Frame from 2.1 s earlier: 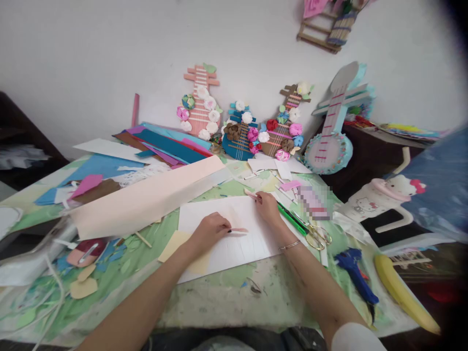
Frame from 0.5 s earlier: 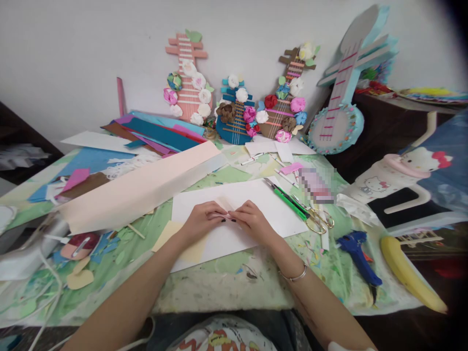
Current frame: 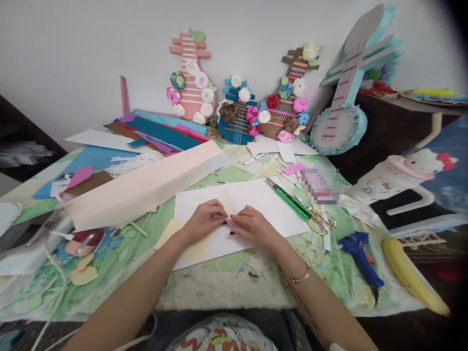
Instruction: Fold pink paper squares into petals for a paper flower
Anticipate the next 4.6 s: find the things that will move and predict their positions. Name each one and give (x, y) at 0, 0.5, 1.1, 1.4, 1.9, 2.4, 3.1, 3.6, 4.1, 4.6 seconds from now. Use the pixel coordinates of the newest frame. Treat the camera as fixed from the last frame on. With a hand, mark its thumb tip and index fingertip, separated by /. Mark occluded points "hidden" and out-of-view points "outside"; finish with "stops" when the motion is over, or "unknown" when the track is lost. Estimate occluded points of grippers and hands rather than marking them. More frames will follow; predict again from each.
folded pink paper petal: (228, 221) (225, 220) (226, 221) (226, 222) (259, 172) (253, 167) (256, 172) stops
folded pink paper petal: (228, 218) (225, 218) (226, 219) (226, 221) (259, 171) (254, 166) (258, 171) stops
pale pink paper square: (224, 204) (224, 204) (224, 204) (224, 204) (224, 204) (224, 204) (224, 204) (215, 219) (217, 209) (208, 210)
left hand: (225, 218)/(229, 219) (215, 218)/(217, 219) (217, 219)/(217, 223) (220, 219)/(217, 223) (214, 206)/(212, 197) (213, 208)/(213, 203) (214, 209)/(212, 206) (214, 211)/(210, 208) (211, 202)/(208, 199) (206, 191)/(204, 193)
right hand: (231, 228)/(228, 221) (237, 220)/(230, 220) (239, 221)/(231, 218) (235, 221)/(230, 222) (263, 177)/(264, 179) (250, 177)/(253, 172) (282, 174)/(272, 170) unknown

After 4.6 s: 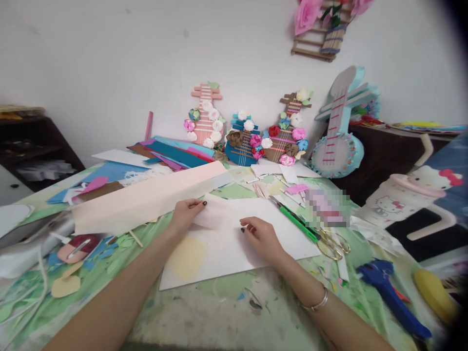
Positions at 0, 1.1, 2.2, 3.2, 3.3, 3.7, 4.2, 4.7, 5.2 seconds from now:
pale pink paper square: (209, 215) (236, 236) (229, 240) (230, 242) (230, 243) (231, 242) (232, 242) stops
left hand: (209, 202)/(206, 206) (228, 237)/(234, 242) (222, 242)/(227, 246) (228, 246)/(230, 245) (228, 246)/(230, 246) (227, 245)/(231, 247) (228, 245)/(232, 249) (230, 243)/(233, 252) (226, 257)/(233, 263)
right hand: (247, 230)/(240, 224) (245, 235)/(235, 237) (241, 242)/(233, 244) (240, 246)/(234, 243) stops

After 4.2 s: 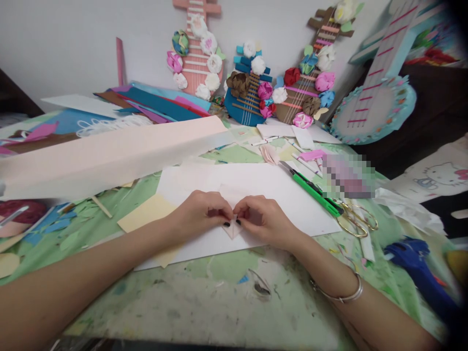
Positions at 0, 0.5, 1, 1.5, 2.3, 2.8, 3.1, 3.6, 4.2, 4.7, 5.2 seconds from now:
left hand: (227, 218)/(232, 222) (230, 215)/(233, 226) (225, 234)/(233, 240) (223, 238)/(231, 238) (224, 240)/(237, 238) (222, 241)/(239, 236) (223, 240)/(240, 237) (222, 240)/(239, 233) (224, 239)/(236, 236) (227, 224)/(232, 229) (225, 224)/(230, 228)
right hand: (242, 219)/(235, 218) (242, 219)/(235, 217) (241, 219)/(235, 218) (242, 220)/(235, 219) (242, 219)/(235, 219) (243, 222)/(230, 210) (262, 217)/(240, 191) (243, 218)/(237, 192) (241, 221)/(238, 227) (246, 237)/(238, 240) (247, 239)/(242, 245)

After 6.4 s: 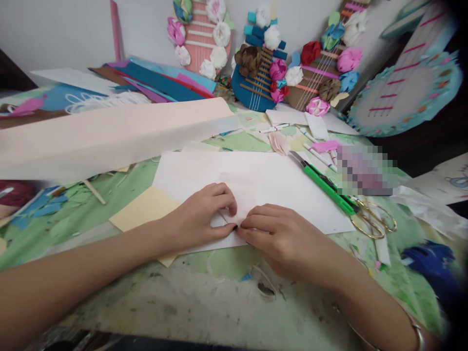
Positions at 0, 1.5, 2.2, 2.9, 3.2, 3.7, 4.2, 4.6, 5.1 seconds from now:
pale pink paper square: (239, 207) (235, 203) (233, 199) (234, 205) (232, 207) (233, 205) (233, 211) (231, 215) (231, 216)
left hand: (232, 222)/(234, 218) (222, 204)/(214, 204) (211, 195)/(201, 193) (224, 216)/(237, 198) (218, 226)/(231, 212) (223, 214)/(229, 221) (216, 212)/(229, 223) (221, 213)/(228, 229) (226, 214)/(232, 213)
right hand: (253, 238)/(245, 243) (247, 233)/(237, 235) (242, 245)/(231, 237) (243, 224)/(234, 220) (242, 217)/(238, 222) (244, 220)/(239, 223) (254, 218)/(237, 228) (245, 217)/(236, 221) (242, 218)/(239, 219)

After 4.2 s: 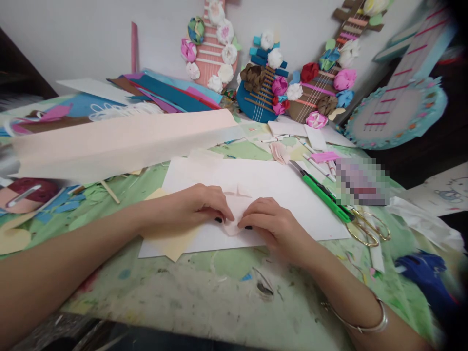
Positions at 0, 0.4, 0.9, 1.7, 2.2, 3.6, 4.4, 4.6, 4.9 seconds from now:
left hand: (220, 214)/(232, 225) (225, 215)/(231, 230) (229, 217)/(234, 216) (228, 216)/(234, 217) (228, 216)/(236, 214) (237, 230)/(224, 231) stops
right hand: (255, 221)/(239, 230) (247, 220)/(238, 223) (244, 221)/(241, 222) (241, 217)/(236, 219) (240, 216)/(233, 225) (241, 219)/(232, 226) (245, 221)/(244, 209) (254, 215)/(252, 205) (248, 220)/(246, 209)

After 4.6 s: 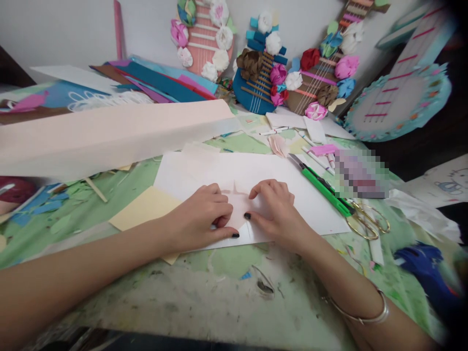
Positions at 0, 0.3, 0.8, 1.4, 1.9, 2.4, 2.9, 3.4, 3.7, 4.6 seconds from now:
pale pink paper square: (237, 209) (237, 208) (236, 211) (232, 217) (232, 217) (233, 216) (234, 214) (231, 215) (225, 214) (226, 213)
left hand: (237, 231)/(219, 228) (236, 229)/(219, 228) (231, 228)/(219, 227) (222, 221)/(220, 225) (220, 221)/(221, 224) (221, 223)/(222, 223) (223, 227)/(223, 226) (217, 217)/(217, 215) (219, 225)/(228, 203) (219, 224)/(235, 186)
right hand: (253, 211)/(251, 201) (246, 217)/(245, 206) (253, 215)/(250, 204) (248, 230)/(238, 237) (244, 239)/(231, 244) (240, 243)/(224, 243) (238, 247)/(229, 249) stops

